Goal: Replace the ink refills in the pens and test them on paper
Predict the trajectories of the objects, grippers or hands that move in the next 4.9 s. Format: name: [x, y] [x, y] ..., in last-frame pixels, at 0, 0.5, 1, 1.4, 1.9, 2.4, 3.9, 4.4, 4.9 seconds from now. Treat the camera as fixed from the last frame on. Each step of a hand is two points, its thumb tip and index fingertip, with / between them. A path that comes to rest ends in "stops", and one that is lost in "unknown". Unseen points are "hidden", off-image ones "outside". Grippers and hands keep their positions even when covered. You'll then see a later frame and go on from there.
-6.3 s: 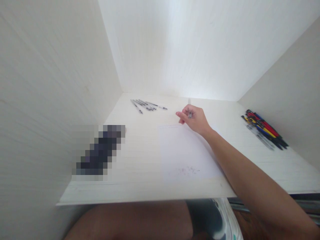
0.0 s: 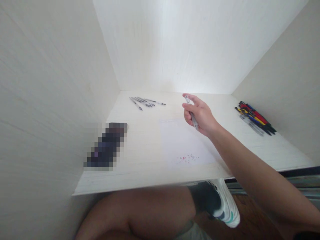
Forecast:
clear pen front barrel: [194, 122] [183, 124] [181, 120] [184, 119] [182, 121] [178, 119] [172, 117] [169, 117] [168, 116]
clear pen rear barrel: [189, 103] [177, 109] [181, 104] [185, 104] [183, 105] [187, 111] [186, 110] [182, 107] [180, 107]
small black pen clicker: hidden hidden hidden [186, 97] [185, 97] [194, 104] [195, 106] [188, 104] [186, 103]
right hand: [182, 105]/[182, 96] [173, 112]/[172, 104] [177, 104]/[177, 99] [179, 100]/[182, 111] [181, 98]/[179, 118] [179, 98]/[185, 117] [178, 98]/[184, 117] [176, 103]/[179, 110] [175, 107]/[176, 106]

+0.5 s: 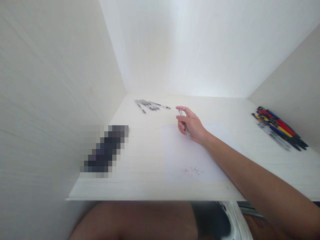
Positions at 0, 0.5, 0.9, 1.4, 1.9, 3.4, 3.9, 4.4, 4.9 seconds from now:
clear pen front barrel: [187, 131] [186, 126] [189, 126] [186, 129] [182, 127] [175, 124] [172, 123] [170, 123] [169, 126]
clear pen rear barrel: [182, 115] [187, 109] [191, 109] [188, 111] [193, 117] [191, 117] [187, 113] [184, 113] [182, 114]
small black pen clicker: hidden hidden [192, 102] [190, 102] [200, 110] [201, 113] [194, 110] [191, 109] [188, 108]
right hand: [177, 118]/[176, 109] [182, 109]/[182, 103] [184, 105]/[187, 117] [185, 104]/[183, 125] [184, 103]/[190, 124] [181, 104]/[189, 124] [180, 109]/[183, 116] [179, 112]/[180, 111] [180, 111]/[180, 111]

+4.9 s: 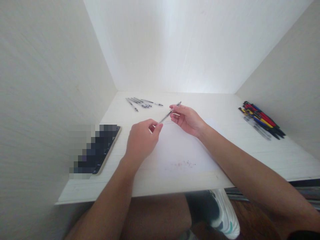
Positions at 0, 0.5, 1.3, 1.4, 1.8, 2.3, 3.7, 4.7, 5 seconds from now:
clear pen front barrel: [161, 122] [158, 125] [156, 125] [156, 125] [155, 127] [155, 127] stops
clear pen rear barrel: [174, 110] [171, 111] [170, 115] [171, 115] [172, 115] [170, 116] [171, 122] [170, 115] [168, 117]
small black pen clicker: [179, 104] [177, 106] [177, 110] [177, 110] [177, 112] [176, 113] hidden [176, 109] [172, 113]
right hand: [171, 107]/[172, 107] [168, 111]/[170, 108] [169, 107]/[171, 111] [168, 109]/[170, 113] [165, 115]/[168, 115] [166, 117]/[171, 114] [163, 114]/[165, 121] [169, 113]/[169, 108] [171, 109]/[170, 107]

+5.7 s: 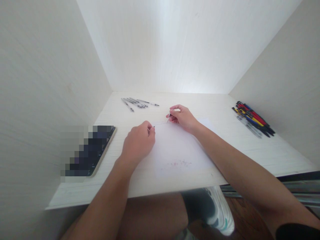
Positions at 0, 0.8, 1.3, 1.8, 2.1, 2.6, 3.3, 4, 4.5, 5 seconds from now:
clear pen front barrel: [150, 131] hidden hidden hidden [152, 126] [151, 113] [129, 104] [147, 117] [141, 123] [144, 124]
clear pen rear barrel: [170, 117] [167, 119] [177, 122] hidden hidden hidden hidden hidden hidden hidden
small black pen clicker: [170, 115] [163, 127] stops
black ink refill: [153, 127] [153, 131] [153, 130] [153, 126] [157, 122] [156, 125] [155, 126] [158, 125] [156, 121] [164, 115]
left hand: [151, 128]/[152, 134] [151, 131]/[150, 138] [151, 131]/[150, 138] [151, 127]/[153, 132] [153, 126]/[158, 120] [156, 118]/[147, 107] [134, 105]/[115, 93] [155, 118]/[154, 116] [151, 115]/[152, 118] [159, 120]/[157, 120]
right hand: [170, 111]/[170, 110] [169, 110]/[168, 110] [173, 113]/[174, 117] [163, 118]/[163, 119] [161, 119]/[162, 120] [156, 130]/[156, 131] [157, 137]/[158, 137] [159, 132]/[156, 133] [158, 124]/[159, 128] [162, 117]/[162, 116]

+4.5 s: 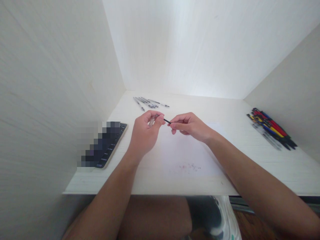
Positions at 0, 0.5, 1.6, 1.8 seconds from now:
black ink refill: [167, 121] [177, 117] stops
left hand: [163, 116]/[164, 118] [171, 121]/[169, 121] stops
right hand: [169, 125]/[170, 129] [175, 118]/[174, 117] [174, 115]/[172, 117] [174, 116]/[171, 117]

